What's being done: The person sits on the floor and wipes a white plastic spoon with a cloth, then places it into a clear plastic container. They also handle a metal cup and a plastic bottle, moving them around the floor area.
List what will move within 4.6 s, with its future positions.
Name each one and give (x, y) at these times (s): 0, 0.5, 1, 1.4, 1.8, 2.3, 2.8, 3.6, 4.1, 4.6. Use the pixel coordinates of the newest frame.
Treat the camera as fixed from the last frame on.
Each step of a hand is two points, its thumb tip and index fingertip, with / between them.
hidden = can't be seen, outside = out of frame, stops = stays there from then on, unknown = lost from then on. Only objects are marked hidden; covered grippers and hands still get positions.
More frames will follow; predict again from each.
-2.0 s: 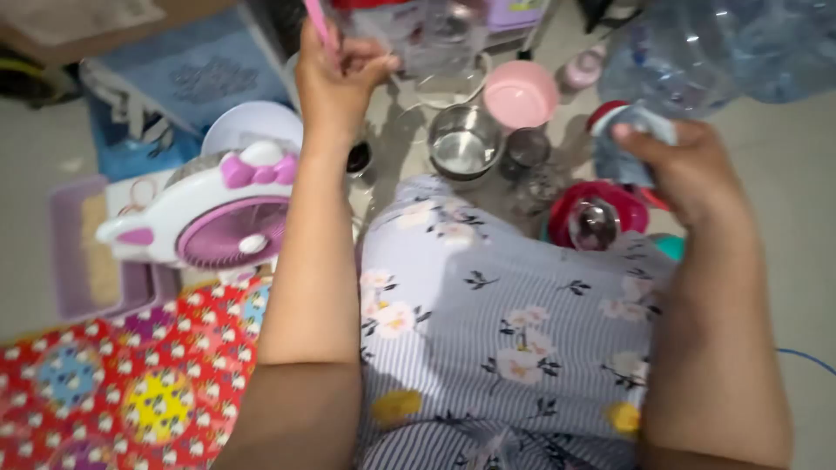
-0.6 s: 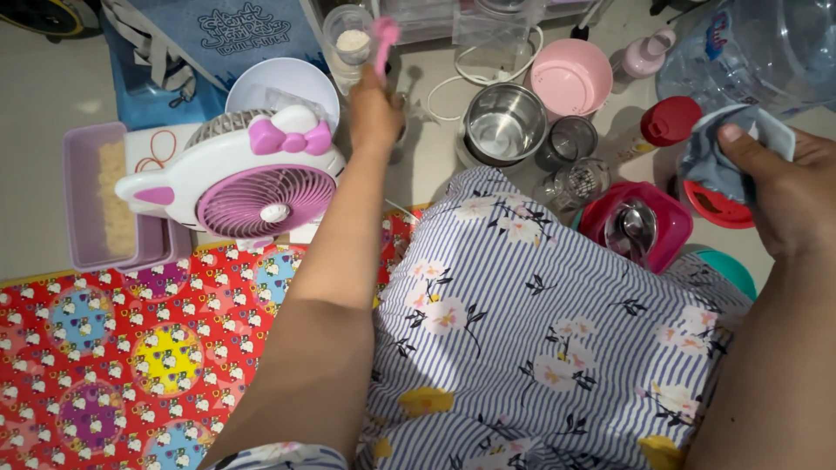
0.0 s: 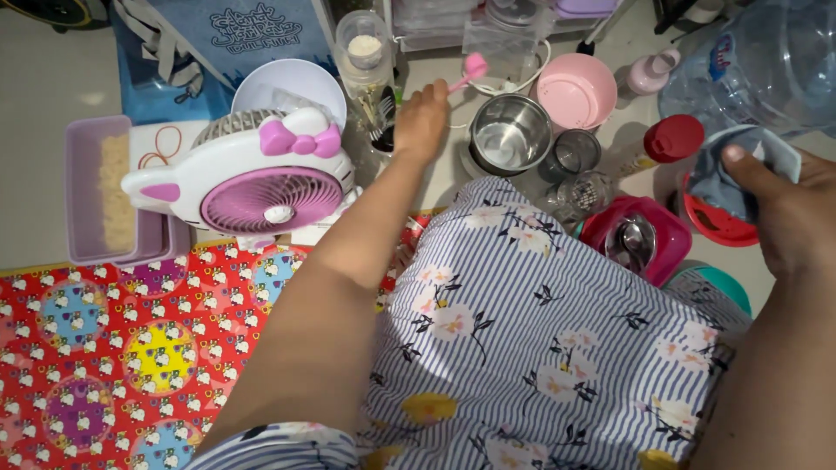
pink plastic scoop: (466, 73) (392, 46) (406, 68) (450, 27) (740, 35) (826, 63) (798, 79) (803, 51) outside (778, 129)
blue-grey cloth: (738, 172) (735, 170) (731, 168) (735, 158) (815, 114) outside outside outside (812, 131) (732, 178)
left hand: (439, 101)/(438, 95) (388, 103)/(383, 78) (385, 120)/(391, 102) (438, 63)/(439, 69) (695, 76)/(705, 99) (774, 100)/(772, 110) (768, 93)/(759, 96) (730, 112)/(763, 78) (800, 150)/(801, 41) (799, 107)/(818, 102)
right hand: (726, 153)/(730, 150) (723, 150)/(725, 148) (715, 149)/(719, 149) (737, 145)/(743, 151) (818, 110)/outside outside outside outside (822, 101)/(792, 134) (756, 151)/(754, 154)

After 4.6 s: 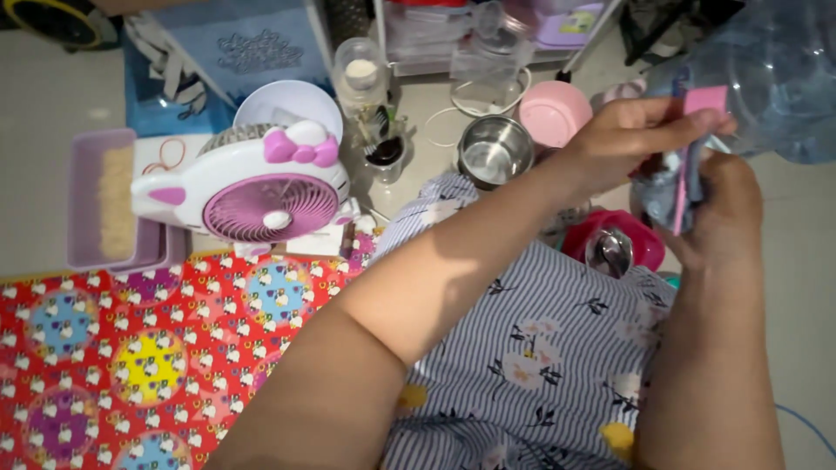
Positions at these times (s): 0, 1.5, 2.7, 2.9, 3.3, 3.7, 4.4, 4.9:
pink plastic scoop: (696, 137) (461, 139) (474, 133) (463, 120) (482, 110) (481, 140) outside outside
blue-grey cloth: (666, 180) (484, 164) (500, 153) (496, 140) (528, 134) (511, 157) (606, 129) (580, 118)
clear cup of utensils: (384, 151) (384, 151) (386, 142) (406, 153) (446, 164) (479, 181) (504, 14) outside
left hand: (704, 117)/(724, 115) (460, 142)/(449, 104) (405, 150)/(374, 135) (429, 169)/(392, 139) (462, 185)/(416, 128) (486, 213)/(462, 140) (493, 60)/outside outside
right hand: (684, 157)/(682, 159) (458, 135)/(463, 126) (475, 133)/(486, 122) (464, 123)/(478, 99) (482, 117)/(495, 89) (484, 149)/(484, 122) (579, 93)/(591, 65) (563, 93)/(569, 70)

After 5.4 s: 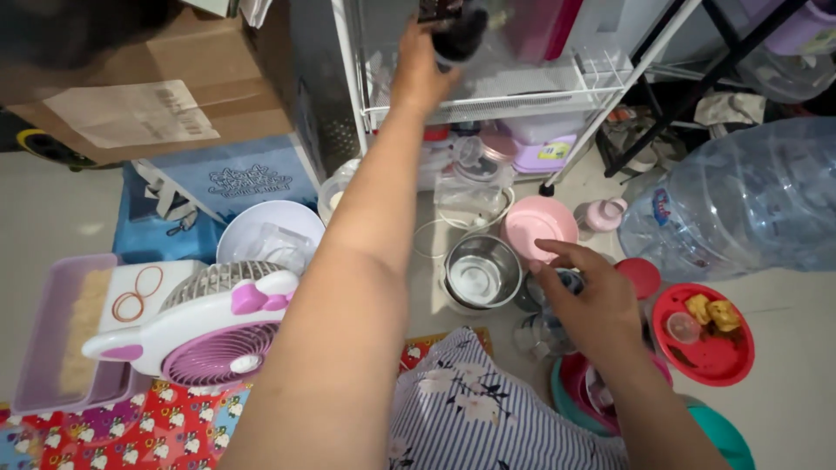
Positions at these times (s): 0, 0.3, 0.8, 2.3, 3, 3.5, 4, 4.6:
blue-grey cloth: (559, 292) (562, 295) (572, 302) (556, 318) (558, 319) (551, 319) (557, 319) (537, 324)
clear cup of utensils: (457, 37) (421, 34) (405, 46) hidden hidden hidden hidden hidden
small clear cup with cream powder: (338, 193) (338, 193) (338, 193) (338, 193) (370, 200) (406, 275) (406, 297) (406, 297)
tall clear jar with cream lid: (333, 206) (333, 206) (333, 206) (333, 206) (333, 206) (333, 206) (356, 195) (376, 227)
left hand: (459, 68)/(440, 20) (441, 54)/(382, 13) (425, 53)/(357, 29) (408, 300)/(405, 262) (388, 215)/(371, 182) (413, 306)/(416, 264) (380, 191)/(354, 167) (411, 229)/(389, 193)
right hand: (538, 267)/(542, 245) (542, 267)/(544, 248) (552, 269)/(552, 247) (529, 288)/(534, 272) (529, 295)/(530, 275) (525, 297)/(525, 275) (529, 295)/(531, 276) (508, 299)/(514, 284)

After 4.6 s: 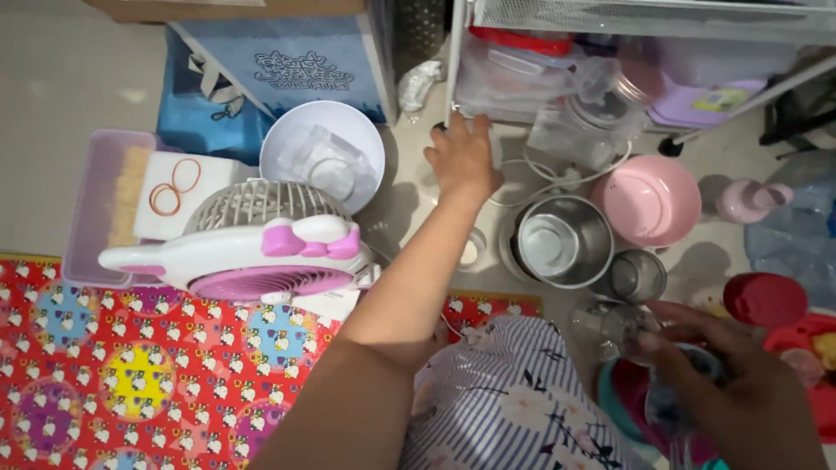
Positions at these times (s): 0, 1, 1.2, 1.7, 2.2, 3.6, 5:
blue-grey cloth: (679, 389) (667, 349) (663, 340) (676, 351) (739, 416) outside outside
clear plastic wrapper with white tissue: (419, 86) (419, 86) (416, 76) (416, 89) (400, 50) (828, 441) (773, 425)
left hand: (500, 178)/(483, 122) (430, 89)/(416, 91) (439, 104)/(421, 106) (421, 113)/(419, 118) (410, 91)/(407, 85) outside outside
right hand: (644, 339)/(651, 313) (638, 316)/(644, 290) (633, 307)/(638, 279) (645, 314)/(648, 291) (715, 361)/(724, 326) outside outside

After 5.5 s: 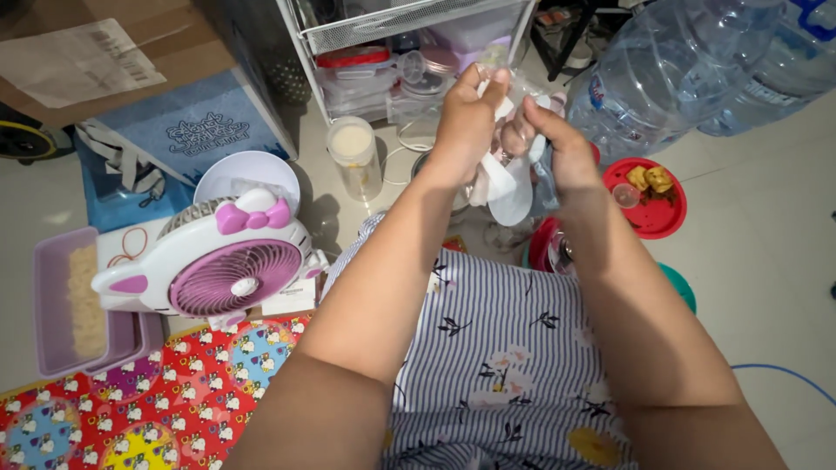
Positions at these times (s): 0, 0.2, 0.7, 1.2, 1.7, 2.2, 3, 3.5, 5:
blue-grey cloth: (543, 172) (544, 180) (548, 171) (562, 169) (562, 162) (600, 144) (558, 174) (564, 163) (557, 171)
clear plastic wrapper with white tissue: (502, 150) (497, 159) (494, 147) (499, 147) (513, 128) (529, 122) (529, 132) stops
left hand: (504, 72)/(508, 81) (515, 91)/(520, 95) (519, 105)/(493, 108) (516, 102)/(517, 96) (466, 58)/(521, 73) (509, 114)/(504, 107) (523, 96)/(517, 127) (524, 100)/(527, 119) (508, 108)/(516, 107)
right hand: (526, 102)/(518, 130) (520, 111)/(503, 114) (532, 103)/(527, 122) (535, 112)/(534, 97) (547, 102)/(552, 87) (588, 74)/(619, 71) (538, 110)/(554, 65) (555, 92)/(552, 93) (540, 104)/(539, 99)

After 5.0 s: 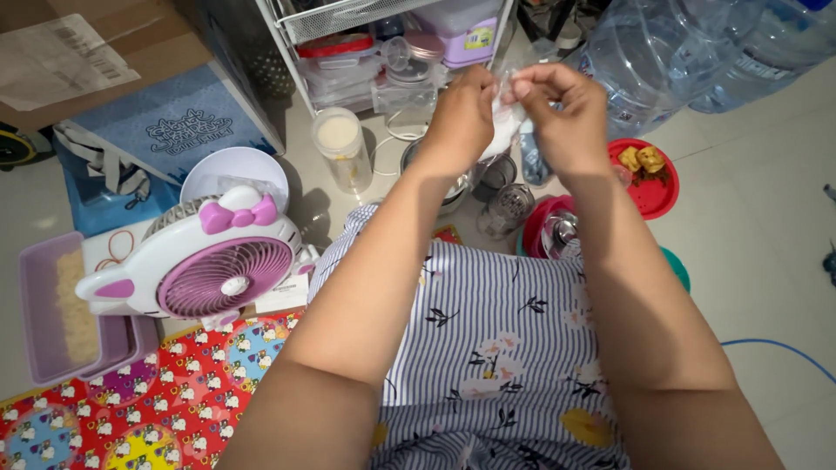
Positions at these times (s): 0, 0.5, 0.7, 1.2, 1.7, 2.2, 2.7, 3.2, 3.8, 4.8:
blue-grey cloth: (534, 154) (551, 153) (563, 148) (570, 136) (547, 158) (550, 155) (564, 138) (648, 125) (743, 348) (686, 269)
clear plastic wrapper with white tissue: (504, 120) (506, 130) (515, 124) (522, 114) (512, 121) (496, 97) (529, 99) (539, 83) (733, 261) hidden
white plastic spoon: hidden hidden hidden hidden hidden (514, 103) (534, 84) (630, 107) hidden (648, 234)
left hand: (484, 91)/(493, 90) (504, 99)/(506, 106) (505, 99)/(502, 104) (512, 97)/(506, 108) (526, 95)/(508, 96) (469, 66)/(469, 74) (529, 113)/(526, 94) (512, 117)/(519, 102) (616, 167)/(612, 143) (655, 214)/(645, 213)
right hand: (514, 85)/(513, 80) (509, 102)/(520, 91) (534, 92)/(541, 66) (556, 73)/(567, 52) (519, 87)/(529, 98) (545, 75)/(547, 86) (567, 55)/(575, 73) (668, 46)/(657, 49) (713, 282)/(723, 305) (690, 178)/(656, 185)

